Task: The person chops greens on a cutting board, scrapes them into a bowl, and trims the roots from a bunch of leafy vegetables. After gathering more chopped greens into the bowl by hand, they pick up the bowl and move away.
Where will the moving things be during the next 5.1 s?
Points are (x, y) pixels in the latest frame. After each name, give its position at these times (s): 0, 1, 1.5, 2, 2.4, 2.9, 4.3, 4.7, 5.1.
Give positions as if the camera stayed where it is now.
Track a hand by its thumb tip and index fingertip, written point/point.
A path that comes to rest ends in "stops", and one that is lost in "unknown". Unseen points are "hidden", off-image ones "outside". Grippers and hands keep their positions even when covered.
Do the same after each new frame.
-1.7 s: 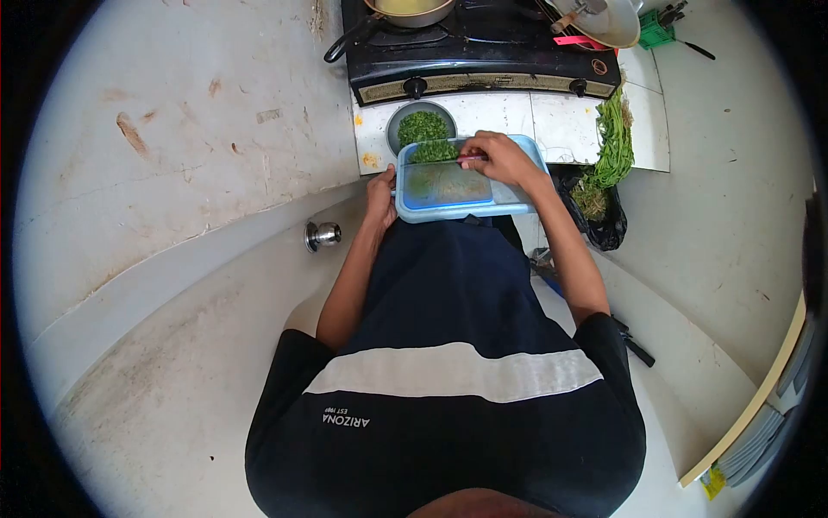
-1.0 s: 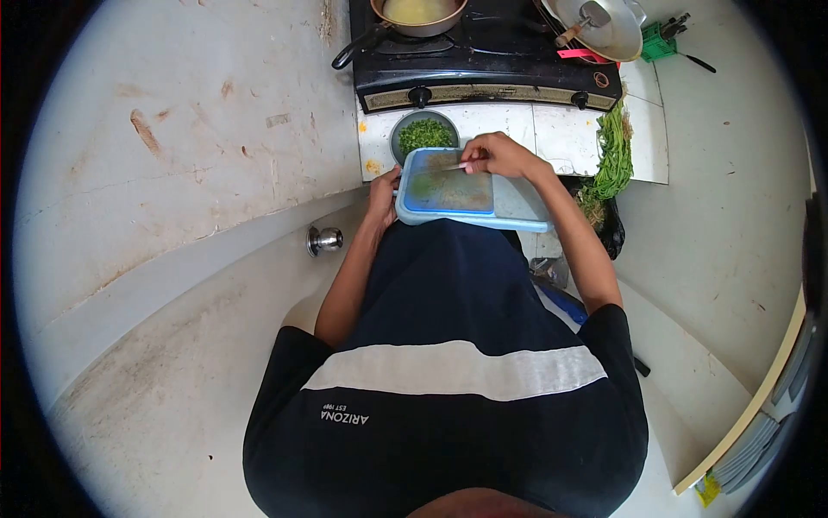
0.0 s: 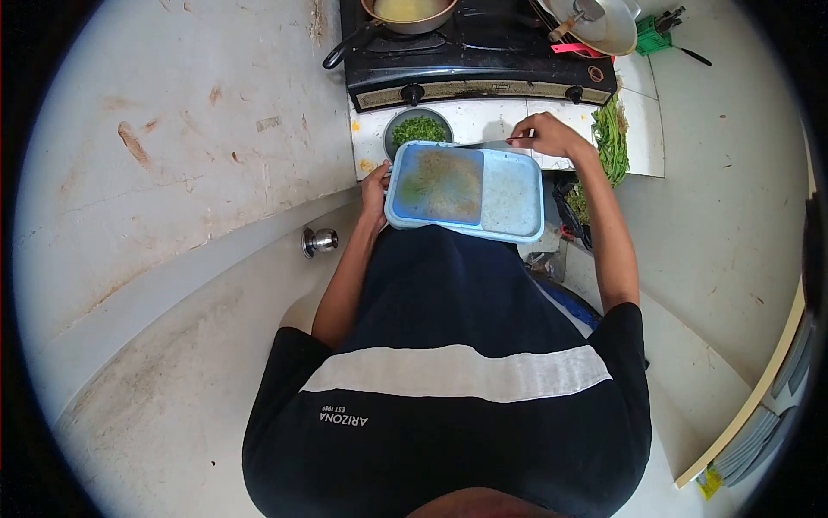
light blue plastic cutting board: (464, 190) (472, 193) (472, 196) (470, 193) (462, 190) (446, 174) (445, 194) (469, 202) (471, 198)
red-handled kitchen knife: (497, 142) (465, 130) (469, 127) (458, 124) (446, 136) (495, 136) (494, 144) (465, 141) (472, 142)
left hand: (385, 158)/(400, 163) (397, 156)/(410, 163) (398, 156)/(413, 166) (393, 157)/(410, 165) (383, 161)/(400, 167) (361, 173)/(381, 175) (364, 178)/(380, 180) (391, 157)/(408, 168) (393, 156)/(410, 167)
right hand: (516, 142)/(515, 137) (477, 129)/(476, 123) (478, 126)/(478, 119) (476, 126)/(478, 122) (463, 142)/(468, 140) (509, 143)/(507, 136) (509, 137)/(510, 130) (481, 137)/(482, 134) (490, 138)/(489, 134)

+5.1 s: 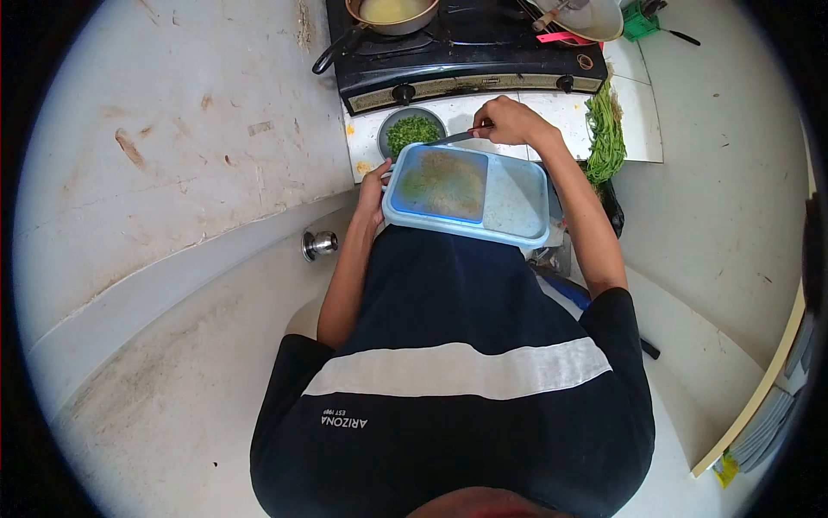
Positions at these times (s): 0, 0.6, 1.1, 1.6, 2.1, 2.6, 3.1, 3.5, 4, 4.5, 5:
light blue plastic cutting board: (467, 193) (463, 189) (454, 190) (496, 193) (538, 186) (550, 146) (555, 132) (557, 128) stops
red-handled kitchen knife: (463, 136) (448, 135) (471, 141) (585, 182) (611, 180) (613, 136) (608, 120) (608, 120) (598, 128) (562, 113) (569, 116)
left hand: (387, 156)/(404, 166) (383, 156)/(401, 164) (372, 163)/(390, 169) (421, 154)/(435, 160) (485, 146)/(491, 151) (504, 131)/(497, 134) (529, 133)/(512, 131) (533, 129)/(509, 125) (528, 137)/(516, 130) (537, 143)/(531, 133) (465, 149)/(462, 155)
right hand: (481, 131)/(480, 127) (465, 133)/(470, 128) (480, 153)/(488, 152) (566, 194)/(572, 203) (602, 192)/(606, 197) (610, 151)/(614, 151) (608, 133)/(612, 133) (610, 132)/(613, 130) (607, 136)/(611, 132) (581, 122)/(582, 113) (555, 142)/(556, 128)

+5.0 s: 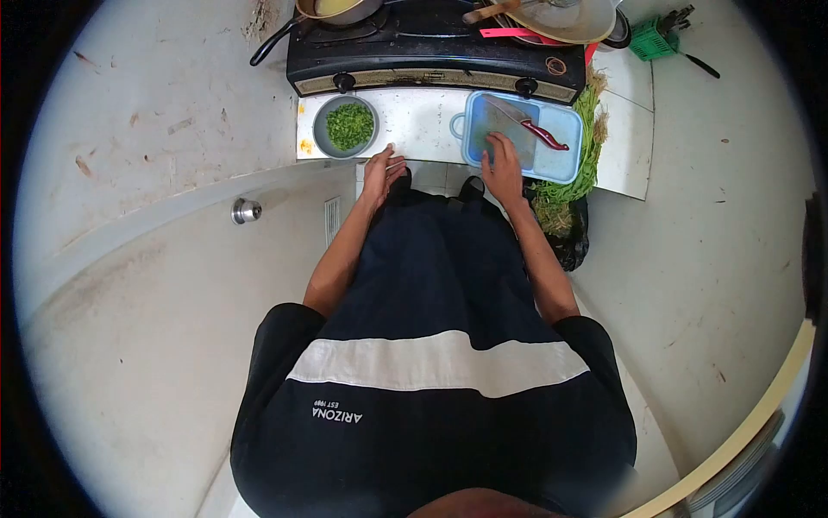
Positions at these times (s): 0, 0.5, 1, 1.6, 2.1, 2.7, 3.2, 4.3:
gray bowl of chopped greens: (345, 126) (345, 127) (384, 168) (420, 191) (425, 194) (424, 193) (415, 191) (390, 188)
left hand: (390, 142)/(394, 148) (342, 146)/(336, 138) (363, 183)/(367, 164) (400, 201)/(405, 184) (406, 202)/(411, 184) (406, 200)/(412, 183) (401, 198)/(407, 184) (371, 195)/(377, 182)
right hand: (488, 149)/(492, 134) (441, 109)/(441, 93) (435, 135)/(433, 119) (437, 144)/(435, 127) (436, 146)/(434, 130) (433, 163)/(433, 147) (426, 184)/(422, 168) (401, 149)/(395, 136)

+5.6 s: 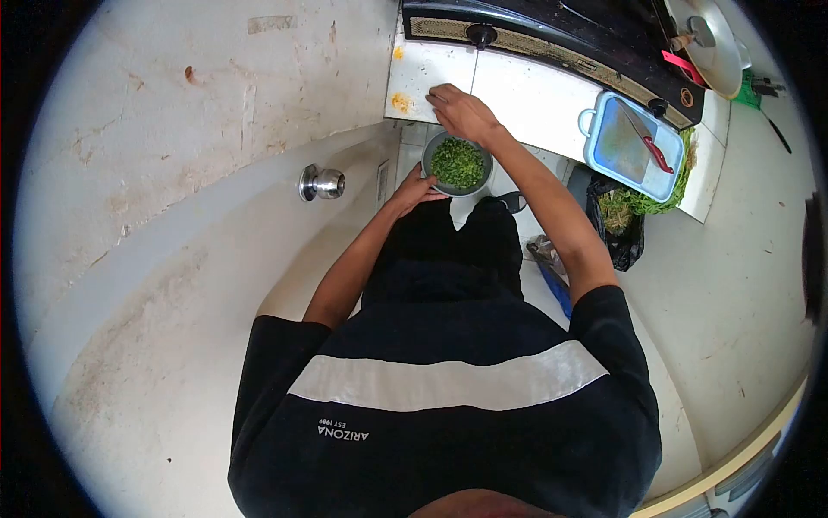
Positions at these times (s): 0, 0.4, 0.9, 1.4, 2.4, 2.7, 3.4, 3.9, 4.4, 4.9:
gray bowl of chopped greens: (457, 163) (458, 166) (454, 165) (456, 163) (489, 179) (544, 187) (537, 129) (494, 97) stops
left hand: (437, 174)/(431, 159) (440, 174)/(431, 160) (439, 175)/(433, 160) (436, 177)/(430, 162) (467, 191)/(467, 171) (514, 192)/(513, 169) (512, 134)/(509, 119) (468, 106)/(466, 95) (472, 139)/(477, 143) (598, 127)/(586, 109)
right hand: (441, 108)/(432, 97) (457, 143)/(452, 133) (464, 160)/(454, 148) (445, 83)/(437, 73) (517, 197)/(514, 184) (571, 217)/(588, 200) (564, 157)/(579, 131) (522, 123)/(534, 95) (594, 142)/(596, 122) (682, 182)/(687, 176)

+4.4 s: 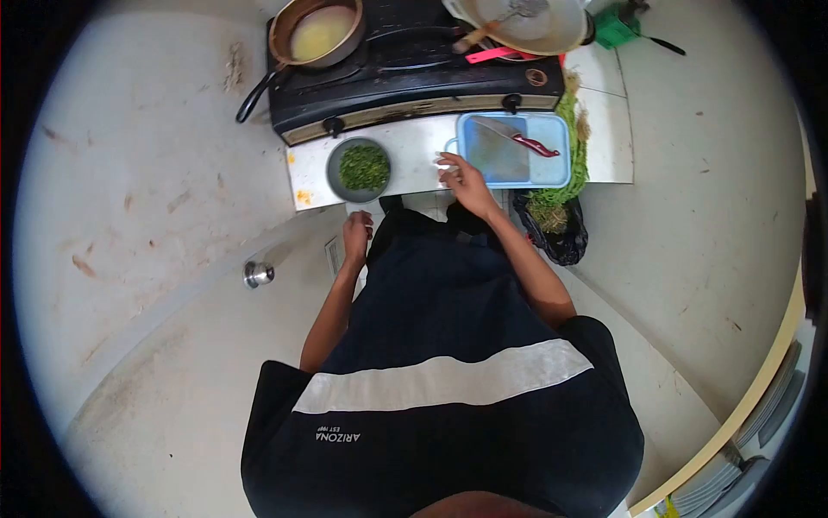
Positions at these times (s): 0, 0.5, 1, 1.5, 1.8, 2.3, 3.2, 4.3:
light blue plastic cutting board: (512, 149) (512, 150) (512, 151) (490, 158) (472, 154) (450, 154) stops
small bunch of leafy greens with roots: (581, 140) (581, 140) (581, 140) (581, 140) (581, 140) (581, 140) (581, 140) (595, 167)
left hand: (358, 208)/(366, 208) (460, 151)/(447, 141) (465, 142)/(444, 142) (435, 148)/(410, 155) (434, 155)/(398, 150) (421, 168)/(391, 154) (490, 168)/(494, 166) (566, 151)/(565, 153)
right hand: (442, 171)/(442, 151) (574, 157)/(578, 148) (570, 155)/(572, 145) (550, 159)/(552, 149) (531, 155)/(533, 145) (510, 153)/(510, 143) (542, 209)/(548, 203) (593, 163)/(595, 160)

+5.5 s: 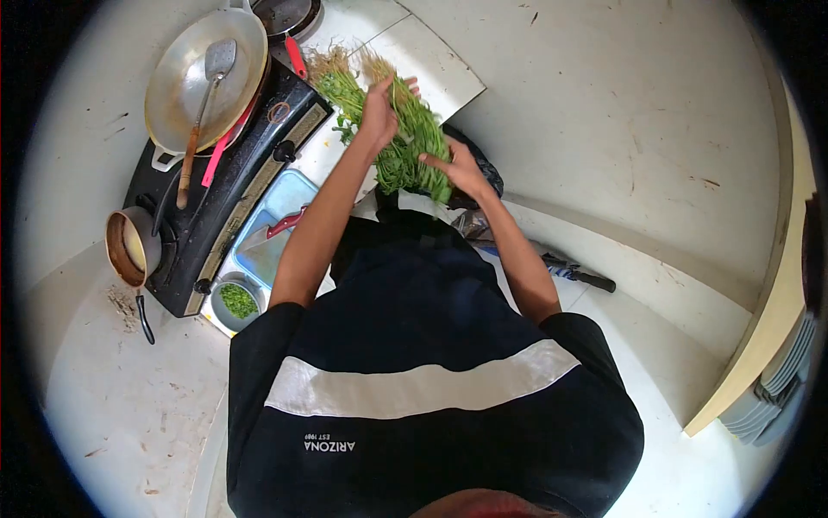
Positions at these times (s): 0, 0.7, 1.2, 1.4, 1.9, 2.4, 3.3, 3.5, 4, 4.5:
small bunch of leafy greens with roots: (417, 127) (435, 74) (431, 72) (431, 72) (431, 72) hidden hidden hidden hidden hidden
large bunch of leafy greens with roots: (360, 119) (360, 119) (362, 112) (358, 109) (383, 110) (447, 69) (423, 65) (429, 74) stops
left hand: (393, 71)/(411, 75) (414, 49)/(404, 51) (358, 123)/(355, 116) (354, 130)/(347, 121) (351, 114)/(346, 111) (416, 34)/(422, 37) (350, 144)/(356, 139) (330, 171)/(339, 164) (233, 285)/(237, 276) (217, 331)/(215, 328)
right hand: (420, 156)/(425, 141) (462, 98)/(469, 87) (380, 130)/(389, 109) (366, 135)/(380, 107) (393, 129)/(399, 110) (463, 90)/(467, 63) (424, 107)/(431, 83) (390, 143)/(386, 122) (271, 285)/(265, 273) (258, 296)/(258, 285)

